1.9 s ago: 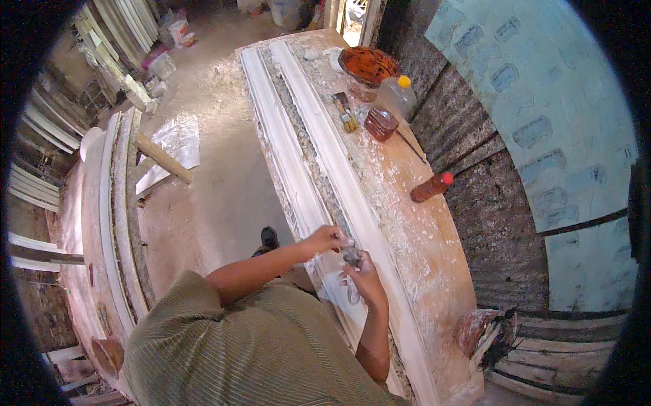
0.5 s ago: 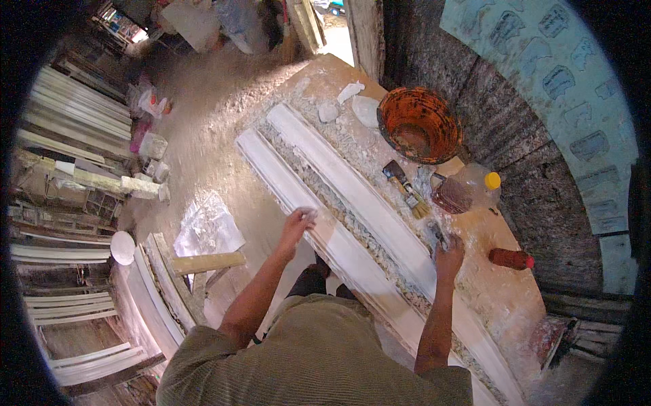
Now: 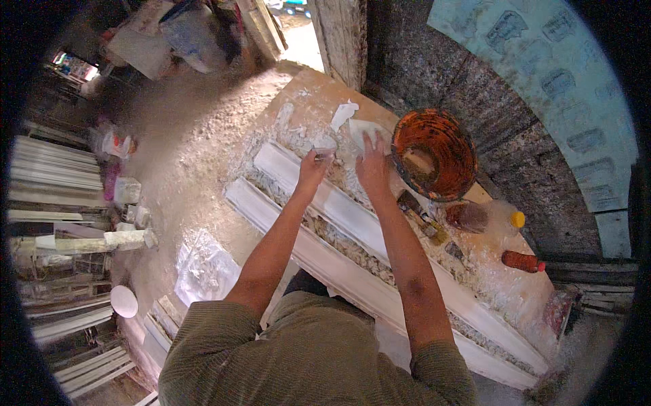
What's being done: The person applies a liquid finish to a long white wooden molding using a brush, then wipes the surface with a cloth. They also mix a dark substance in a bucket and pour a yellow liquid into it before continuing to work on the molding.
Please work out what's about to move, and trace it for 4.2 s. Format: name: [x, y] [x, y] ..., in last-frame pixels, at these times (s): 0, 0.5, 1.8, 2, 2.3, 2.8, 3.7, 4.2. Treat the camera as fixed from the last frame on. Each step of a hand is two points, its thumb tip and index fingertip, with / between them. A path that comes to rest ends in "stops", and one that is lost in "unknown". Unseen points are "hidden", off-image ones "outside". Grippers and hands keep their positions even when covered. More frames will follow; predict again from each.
large curved white plastic scoop: [365, 132] [361, 139] [411, 277] [409, 295] [400, 314] [411, 334] [523, 339] [534, 297]
small flat white plastic pieces: [344, 114] [344, 114] [331, 152] [339, 152] [328, 154] [331, 156] [472, 318] [525, 341]
left hand: [329, 158]/[330, 152] [298, 122]/[282, 110] [318, 161]/[336, 139] [331, 159]/[351, 140] [342, 158]/[356, 144] [353, 149]/[363, 137] [461, 293]/[467, 295] [524, 320]/[525, 322]
right hand: [363, 155]/[367, 143] [375, 151]/[376, 142] [411, 303]/[419, 299] [408, 320]/[416, 317] [395, 339]/[402, 338] [405, 364]/[415, 365] [529, 354]/[533, 352] [542, 302]/[548, 298]

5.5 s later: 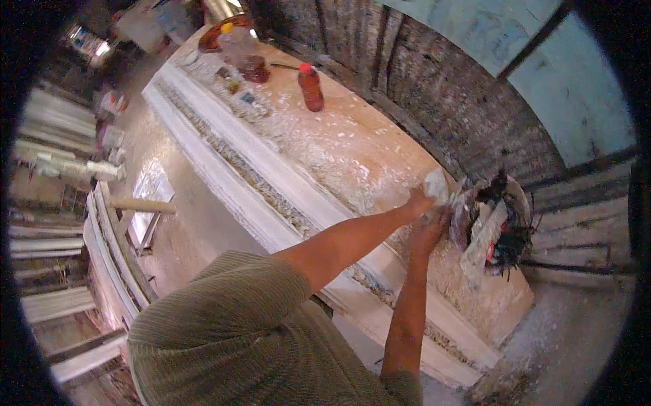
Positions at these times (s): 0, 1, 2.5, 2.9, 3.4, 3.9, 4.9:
small flat white plastic pieces: [432, 213] [501, 190] [507, 198] hidden hidden hidden hidden
small grey-white rag: hidden hidden [224, 76] [224, 76] [238, 69] [257, 125] [335, 108]
left hand: [435, 198]/[423, 184] [239, 207]/[246, 193] [202, 223]/[209, 217] [174, 190]/[181, 185] [146, 204]/[153, 201] [172, 127]/[179, 123] [204, 127]/[211, 121]
right hand: [425, 216]/[441, 206] [494, 202]/[500, 188] [506, 211]/[511, 208] [228, 115]/[232, 109] [236, 76]/[243, 67] [258, 135]/[277, 130] [338, 114]/[347, 102]

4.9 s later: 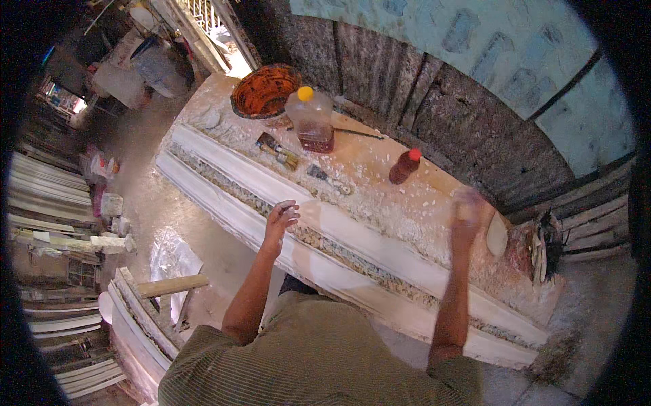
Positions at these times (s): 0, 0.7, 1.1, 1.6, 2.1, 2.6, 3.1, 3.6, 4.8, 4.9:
large clear plastic bottle of yellow oil: [311, 121] [295, 127] [230, 166] [170, 203] [170, 218] [165, 213] [168, 207] [166, 220] [166, 201] [166, 202]
yellow bottle cap: [304, 93] [300, 122] [222, 150] [151, 187] [154, 201] [156, 196] [153, 188] [143, 194] [272, 215] [273, 215]
orange and black stained bucket: [265, 92] [265, 92] [265, 92] [270, 98] [241, 177] [245, 189] [239, 189] stops
left hand: [293, 210]/[295, 201] [309, 145]/[310, 122] [231, 174]/[229, 153] [173, 211]/[165, 200] [172, 228]/[160, 216] [162, 227]/[159, 209] [165, 222]/[161, 199] [156, 233]/[164, 204] [159, 207]/[159, 184] [159, 206]/[159, 184]
right hand: [461, 205]/[468, 194] [283, 122]/[296, 107] [286, 98]/[306, 102] [294, 116]/[298, 119] [271, 202]/[277, 200] [267, 215]/[281, 215] [152, 185]/[177, 190] [156, 200]/[157, 188] [288, 205]/[283, 205] [289, 203]/[282, 205]

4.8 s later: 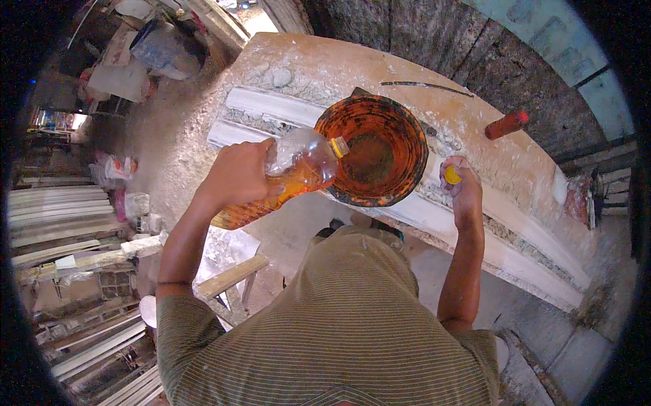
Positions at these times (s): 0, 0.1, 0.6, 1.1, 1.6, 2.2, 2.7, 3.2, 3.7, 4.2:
large clear plastic bottle of yellow oil: [282, 176] [281, 176] [278, 169] [275, 170] [277, 172] [279, 169] [274, 164] [273, 163] [279, 167] [285, 172]
yellow bottle cap: [452, 175] [452, 175] [445, 180] [440, 184] [422, 162] [421, 166] [432, 159] [434, 161] [427, 160] [422, 163]
left hand: [276, 185]/[267, 153] [275, 184]/[267, 154] [269, 180]/[263, 152] [269, 183]/[258, 155] [273, 187]/[262, 161] [274, 185]/[266, 157] [268, 181]/[264, 152] [264, 180]/[259, 150] [268, 185]/[262, 156] [282, 187]/[274, 158]
right hand: [459, 163]/[448, 163] [460, 161]/[446, 163] [449, 170]/[439, 170] [441, 172]/[431, 173] [419, 145]/[411, 151] [417, 148]/[412, 161] [427, 142]/[423, 153] [432, 142]/[424, 153] [430, 143]/[419, 151] [422, 147]/[411, 149]

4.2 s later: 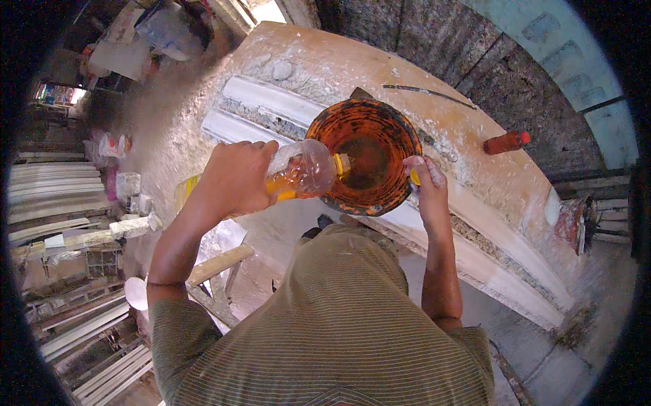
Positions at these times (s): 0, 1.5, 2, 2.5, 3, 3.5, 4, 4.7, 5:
large clear plastic bottle of yellow oil: [275, 176] [266, 179] [264, 181] [266, 185] [280, 190] [299, 199] [308, 230] [296, 211] [305, 211]
yellow bottle cap: [415, 177] [395, 175] [392, 177] [388, 177] [378, 166] [244, 211] [273, 270] [284, 225] [304, 213]
left hand: [270, 190]/[264, 160] [258, 187]/[259, 160] [258, 193]/[255, 163] [262, 199]/[258, 165] [280, 203]/[262, 175] [311, 220]/[295, 181] [307, 248]/[294, 211] [296, 236]/[284, 202] [297, 234]/[285, 199]
right hand: [417, 161]/[406, 161] [412, 168]/[400, 155] [410, 168]/[398, 156] [403, 167]/[396, 155] [394, 158]/[394, 144] [373, 172]/[360, 134] [359, 249]/[358, 210] [332, 217]/[363, 197] [335, 198]/[361, 190]

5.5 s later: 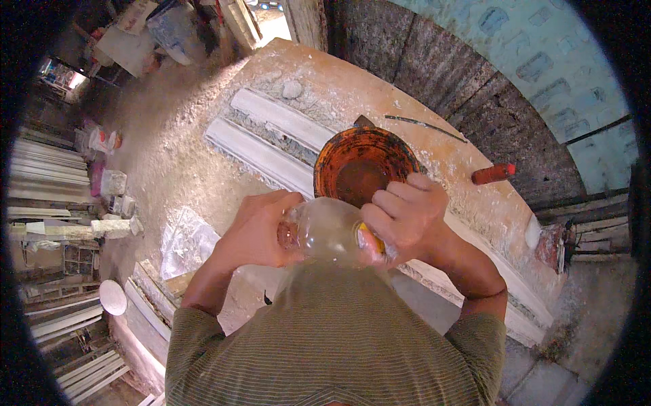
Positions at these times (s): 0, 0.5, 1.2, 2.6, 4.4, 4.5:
large clear plastic bottle of yellow oil: [320, 231] [368, 135] [338, 43] [314, 63] hidden hidden
yellow bottle cap: [372, 239] [434, 73] [337, 18] [317, 27] hidden hidden
orange and black stained bucket: [365, 175] [365, 175] [369, 185] [398, 161] [186, 394] [189, 395]
left hand: [307, 250]/[302, 208] [355, 192]/[320, 106] [334, 191]/[331, 187] [368, 179]/[362, 168] outside outside
right hand: [363, 230]/[381, 220] [388, 180]/[406, 109] [349, 60]/[369, 44] [417, 136]/[412, 132] [165, 377]/[169, 373] [167, 379]/[171, 375]

